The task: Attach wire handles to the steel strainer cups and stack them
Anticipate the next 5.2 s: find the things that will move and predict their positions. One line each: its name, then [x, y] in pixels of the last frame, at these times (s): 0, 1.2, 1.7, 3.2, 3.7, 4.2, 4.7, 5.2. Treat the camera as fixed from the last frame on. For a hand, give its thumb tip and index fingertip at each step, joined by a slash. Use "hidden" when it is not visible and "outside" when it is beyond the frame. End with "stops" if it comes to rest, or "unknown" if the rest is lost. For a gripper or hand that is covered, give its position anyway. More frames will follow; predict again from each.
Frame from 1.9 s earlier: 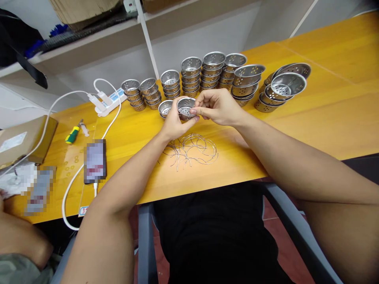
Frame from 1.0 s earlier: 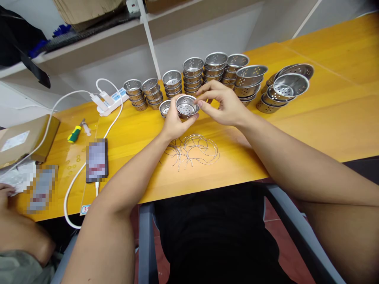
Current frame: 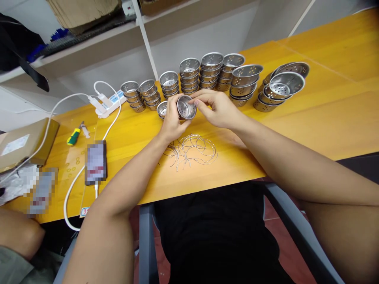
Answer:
perforated steel strainer cup: [187, 108] [202, 99] [220, 111] [223, 118] stops
perforated steel strainer cup: [162, 109] hidden [167, 108] [165, 103] [182, 105] [187, 111] stops
curved wire handle: hidden hidden hidden [192, 116] [199, 92] [194, 100] [191, 107] [192, 110]
left hand: [196, 117]/[185, 92] [196, 117]/[181, 91] [178, 111]/[161, 101] [180, 109]/[162, 94] [195, 115]/[180, 90] [197, 123]/[186, 98] [199, 123]/[187, 101] [197, 122]/[189, 101]
right hand: [187, 104]/[184, 109] [190, 114]/[189, 90] [217, 120]/[213, 112] [185, 116]/[188, 114] [197, 88]/[201, 89] [188, 103]/[196, 104] [187, 104]/[191, 107] [187, 112]/[195, 108]

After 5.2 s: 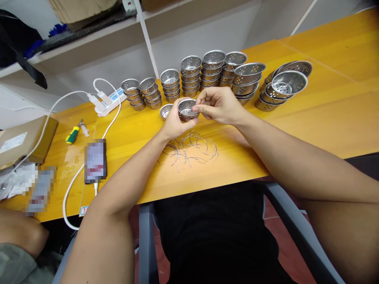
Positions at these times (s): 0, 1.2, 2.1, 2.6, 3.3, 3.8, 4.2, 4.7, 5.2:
perforated steel strainer cup: [188, 110] [186, 108] [215, 106] [232, 104] [236, 104] stops
perforated steel strainer cup: [166, 111] [166, 111] [166, 111] [172, 109] [175, 108] [173, 109] [172, 105] [170, 108] [176, 105]
curved wire handle: hidden hidden hidden hidden hidden [183, 136] [192, 122] [191, 106] [195, 92]
left hand: [198, 121]/[190, 100] [196, 118]/[186, 91] [177, 114]/[167, 94] [182, 115]/[168, 95] [185, 116]/[172, 97] [186, 115]/[172, 97] [189, 112]/[172, 91] [191, 113]/[176, 94] [190, 115]/[178, 94]
right hand: [188, 110]/[197, 106] [189, 116]/[184, 116] unknown

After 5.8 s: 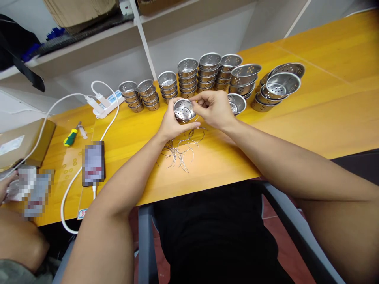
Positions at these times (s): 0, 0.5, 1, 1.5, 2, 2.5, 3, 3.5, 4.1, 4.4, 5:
perforated steel strainer cup: [221, 117] [221, 117] [221, 117] [221, 117] [221, 117] [221, 117] [221, 117] [221, 117] [221, 117] [221, 117] [240, 117]
perforated steel strainer cup: [236, 104] [236, 104] [236, 104] [236, 104] [236, 104] [236, 104] [236, 104] [236, 104] [236, 104] [236, 104] [243, 110]
perforated steel strainer cup: [185, 111] [186, 112] [183, 112] [184, 111] [183, 110] [179, 109] [180, 109] [184, 111] [242, 96] [237, 100] [258, 100]
curved wire handle: [191, 103] [189, 106] [190, 109] [190, 110] [189, 106] [184, 105] [184, 108] hidden hidden hidden hidden
left hand: [196, 128]/[183, 99] [198, 126]/[185, 101] [194, 122]/[187, 104] [196, 124]/[188, 103] [194, 120]/[185, 100] [192, 117]/[181, 96] [192, 118]/[181, 95] [195, 122]/[183, 97] [189, 120]/[186, 103] [189, 120]/[186, 105] [190, 121]/[188, 108]
right hand: [187, 105]/[187, 106] [184, 106]/[187, 106] [189, 116]/[191, 111] [189, 117]/[192, 110] [186, 112]/[189, 105] [183, 115]/[185, 106] [182, 117]/[179, 114] [179, 126]/[176, 104] [231, 113]/[229, 84] [226, 116]/[224, 100] [246, 119]/[247, 108]

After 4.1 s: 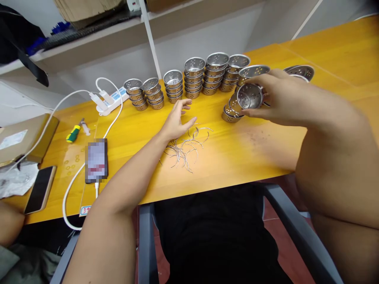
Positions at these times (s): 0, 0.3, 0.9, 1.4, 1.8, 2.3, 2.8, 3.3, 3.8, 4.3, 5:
perforated steel strainer cup: [229, 117] [229, 117] [246, 118] [264, 104] hidden hidden hidden hidden hidden hidden hidden
perforated steel strainer cup: [234, 109] [234, 109] [251, 111] [270, 97] hidden hidden hidden hidden hidden hidden hidden
perforated steel strainer cup: [249, 96] [244, 100] [265, 101] [287, 85] [291, 84] stops
stack of steel strainer cups with handles: [252, 73] [252, 73] [252, 73] [252, 73] [252, 73] [257, 77] [273, 68] stops
leaning stack of steel strainer cups: [289, 91] [289, 91] [289, 91] [320, 77] [321, 79] stops
stack of steel strainer cups: [235, 71] [235, 71] [235, 71] [235, 71] [235, 71] [235, 71] [235, 71] [232, 71] [211, 94] [187, 103] [191, 104]
left hand: [193, 120]/[191, 102] [194, 120]/[191, 104] [194, 121]/[193, 107] [194, 121]/[193, 109] [194, 121]/[193, 109] [194, 121]/[193, 110] [194, 120]/[194, 111] [192, 118]/[192, 110] [193, 119]/[190, 102] [195, 117]/[185, 96] [193, 117]/[187, 96]
right hand: [237, 113]/[237, 84] [231, 116]/[230, 100] [252, 120]/[253, 109] [271, 108]/[274, 92] [259, 108]/[253, 103] [223, 106]/[227, 87] [227, 98]/[233, 85] [228, 83]/[233, 70] [210, 102]/[216, 101] [190, 113]/[191, 113] [186, 113]/[186, 92]

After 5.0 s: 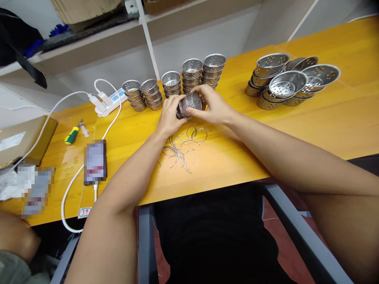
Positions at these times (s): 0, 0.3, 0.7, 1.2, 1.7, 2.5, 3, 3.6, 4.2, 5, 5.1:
stack of steel strainer cups: [189, 105] [189, 105] [191, 105] [178, 104] [186, 109] [174, 102] [174, 102] [175, 102] [173, 103] stops
perforated steel strainer cup: hidden hidden hidden [207, 95] [198, 104] [207, 103] stops
perforated steel strainer cup: hidden hidden hidden hidden hidden [175, 97] [174, 98] [175, 99] [172, 99] [181, 104] [183, 105]
curved wire handle: hidden hidden hidden hidden hidden hidden [190, 135] [192, 130] [201, 112] [195, 93] [194, 94]
left hand: [192, 117]/[186, 97] [189, 118]/[185, 97] [192, 119]/[188, 97] [186, 112]/[174, 93] [200, 121]/[192, 95] [185, 107]/[169, 85] [185, 107]/[169, 89] [189, 111]/[172, 89] [184, 107]/[166, 86] [195, 112]/[180, 87] [198, 114]/[181, 87]
right hand: [184, 114]/[185, 93] [189, 116]/[188, 94] [189, 119]/[189, 95] [194, 114]/[197, 88] [187, 121]/[187, 94] [197, 109]/[199, 91] [192, 139]/[190, 142] [193, 131]/[196, 129] [194, 108]/[197, 108] [196, 95]/[197, 95] [193, 98]/[194, 97]

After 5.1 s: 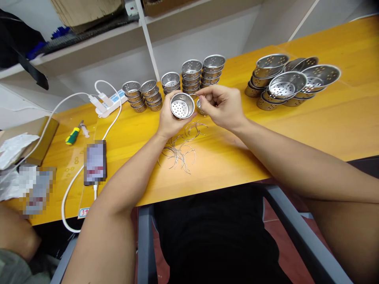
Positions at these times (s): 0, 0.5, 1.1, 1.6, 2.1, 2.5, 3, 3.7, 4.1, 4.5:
stack of steel strainer cups: [170, 103] [170, 102] [170, 102] [170, 102] [170, 102] [170, 102] [170, 102] [170, 102] [179, 106] [175, 106]
perforated steel strainer cup: [182, 106] [186, 108] [186, 111] [186, 110] [185, 109] [185, 107] [192, 110] [235, 104] [243, 100] [250, 96]
curved wire handle: [193, 95] [193, 98] [194, 108] [192, 109] [191, 105] [188, 109] hidden hidden hidden hidden
left hand: [197, 115]/[180, 88] [200, 122]/[187, 93] [197, 121]/[189, 101] [199, 120]/[189, 101] [195, 116]/[185, 96] [199, 117]/[187, 92] [201, 125]/[191, 95] [192, 118]/[184, 96] [187, 114]/[187, 104] [186, 110]/[182, 98]
right hand: [191, 99]/[193, 99] [188, 101]/[189, 102] [193, 119]/[196, 111] [188, 119]/[193, 112] [193, 110]/[191, 107] [188, 123]/[182, 116] [190, 130]/[187, 98] [229, 111]/[235, 102] [209, 111]/[207, 94] [203, 115]/[207, 107]

